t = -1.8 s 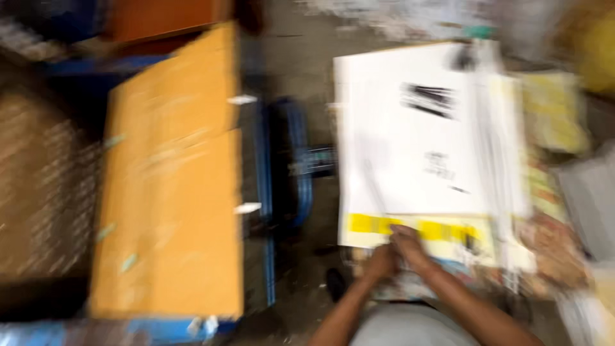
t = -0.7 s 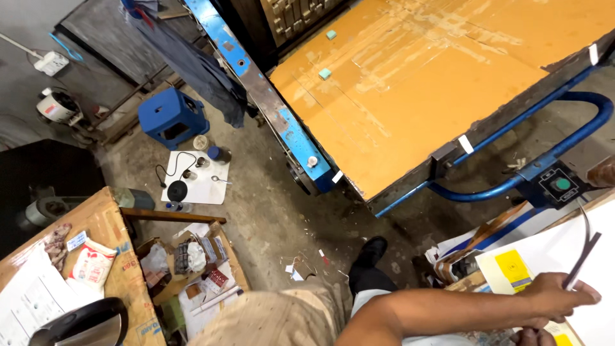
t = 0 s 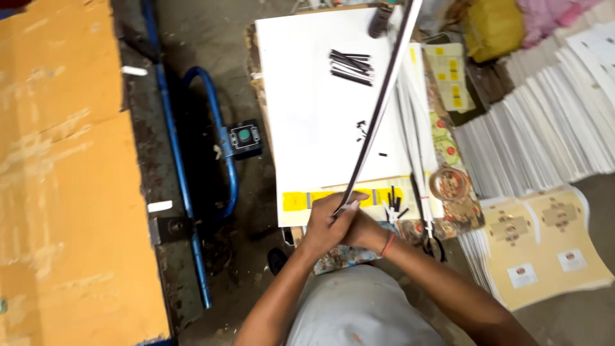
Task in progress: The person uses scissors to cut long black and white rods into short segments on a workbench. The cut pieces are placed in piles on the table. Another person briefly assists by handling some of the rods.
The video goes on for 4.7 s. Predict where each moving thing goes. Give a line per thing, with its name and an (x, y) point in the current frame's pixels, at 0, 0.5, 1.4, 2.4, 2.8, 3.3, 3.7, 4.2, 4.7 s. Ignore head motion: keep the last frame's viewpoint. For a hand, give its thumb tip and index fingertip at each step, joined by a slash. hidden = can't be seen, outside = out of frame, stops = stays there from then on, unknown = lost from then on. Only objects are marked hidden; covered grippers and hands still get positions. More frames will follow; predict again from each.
loose bunch of long black and white strips: (377, 113) (282, 116) (318, 134) (331, 156) (305, 149) (315, 144) (313, 137) (311, 134) (304, 137)
left hand: (355, 203)/(362, 194) (343, 230)/(348, 225) (336, 244)/(339, 243) (342, 244)/(339, 223) (322, 190)/(331, 193) (323, 175)/(328, 174) (311, 200)/(322, 202) (316, 210)/(324, 216) (311, 212)/(318, 216)
right hand: (333, 234)/(330, 223) (317, 239)/(315, 235) (313, 243)/(317, 241) (317, 246)/(315, 235) (324, 237)/(325, 234) (325, 242)/(333, 241) (322, 228)/(327, 227) (326, 233)/(328, 235) (383, 203)/(387, 204)

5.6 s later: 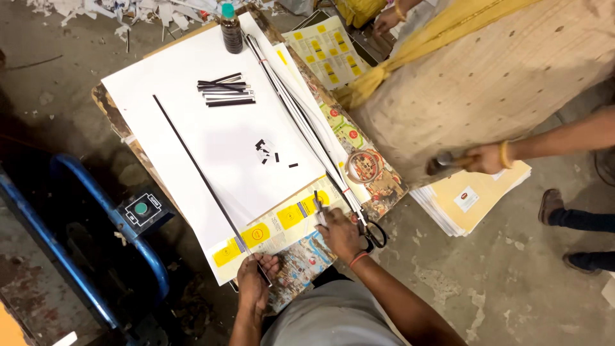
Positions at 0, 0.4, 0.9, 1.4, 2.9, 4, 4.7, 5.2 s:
right hand: (320, 227)/(325, 210) (334, 227)/(335, 215) (338, 203)/(334, 195) (330, 235)/(318, 229) (345, 199)/(336, 189) (344, 187)/(337, 179) (330, 215)/(325, 208) (328, 208)/(330, 205)

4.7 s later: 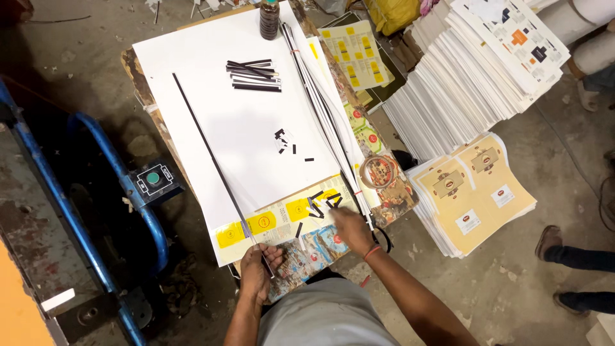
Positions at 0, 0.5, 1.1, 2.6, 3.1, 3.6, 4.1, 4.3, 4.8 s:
right hand: (335, 219)/(331, 212) (334, 212)/(336, 210) (318, 217)/(319, 212) (312, 216)/(313, 212) (320, 212)/(315, 199) (313, 210)/(310, 201) (301, 237)/(303, 236) (301, 239)/(303, 238) (300, 230)/(294, 223)

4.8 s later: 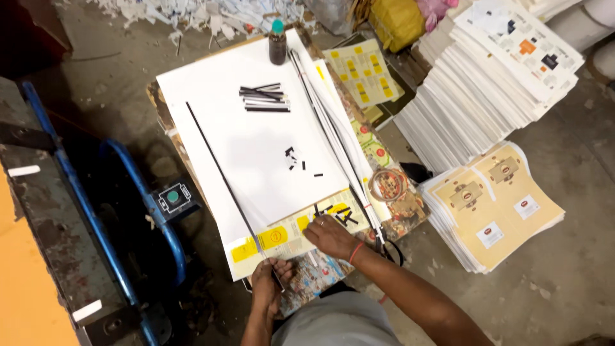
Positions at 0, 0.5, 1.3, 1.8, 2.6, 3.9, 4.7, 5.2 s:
loose bunch of long black and white strips: (232, 194) (237, 184) stops
right hand: (313, 239)/(307, 232) (361, 210)/(359, 204) (347, 220)/(349, 221) (370, 234)/(366, 223) (343, 252)/(336, 246) (355, 235)/(353, 230) (357, 230)/(356, 227) (341, 222)/(344, 220)

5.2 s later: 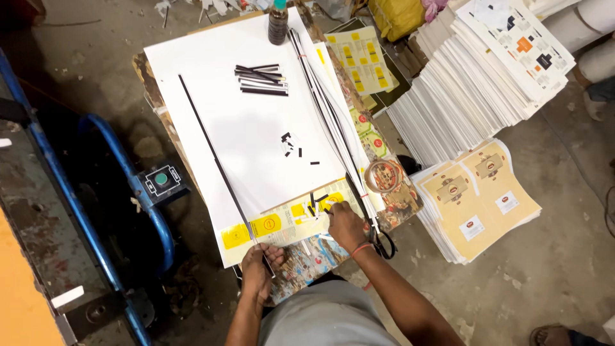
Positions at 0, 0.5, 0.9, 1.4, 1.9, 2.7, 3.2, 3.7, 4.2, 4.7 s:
loose bunch of long black and white strips: (224, 176) (222, 178) (222, 174) (232, 171) (232, 167) (232, 170) (242, 161) (237, 164) (235, 169) (240, 176)
short cut strip piece: hidden hidden hidden (342, 203) (286, 252) (288, 255) (290, 251) (276, 256) (263, 264) (262, 269)
left hand: (259, 246)/(270, 248) (258, 249)/(268, 251) (258, 249)/(266, 250) (269, 239)/(277, 239) (276, 236)/(284, 237) (276, 236)/(284, 237) (275, 249)/(286, 253) (276, 257)/(283, 260) (264, 266)/(270, 268) (259, 272)/(265, 275)
right hand: (331, 216)/(334, 214) (342, 212)/(341, 207) (357, 205)/(353, 196) (345, 208)/(345, 206) (291, 258)/(290, 252) (294, 261)/(292, 257) (291, 257)/(292, 252) (284, 263)/(284, 257) (371, 219)/(379, 200) (374, 249)/(379, 223)

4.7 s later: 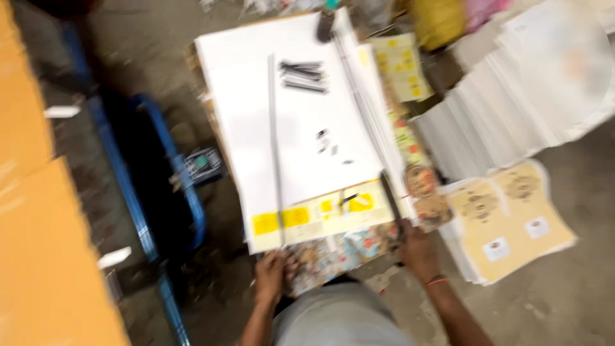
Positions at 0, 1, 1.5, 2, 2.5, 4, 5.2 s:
loose bunch of long black and white strips: (276, 159) (287, 160) (287, 166) (287, 166) (278, 173) (282, 147) (264, 176)
large black-handled scissors: (399, 219) (340, 273) (306, 267) (299, 269) (303, 263) (327, 260) (327, 260)
short cut strip piece: (287, 250) (286, 258) (287, 263) (284, 264) (279, 273) hidden hidden
left hand: (284, 253)/(289, 256) (285, 265)/(291, 267) (287, 269)/(292, 272) (284, 270)/(289, 271) (282, 279)/(287, 278) (272, 221)/(272, 218) (298, 231)/(296, 223)
right hand: (399, 246)/(407, 221) (366, 290)/(364, 283) (326, 275)/(339, 273) (317, 281)/(330, 271) (344, 267)/(335, 253) (333, 224)/(328, 218) (302, 214)/(300, 213)

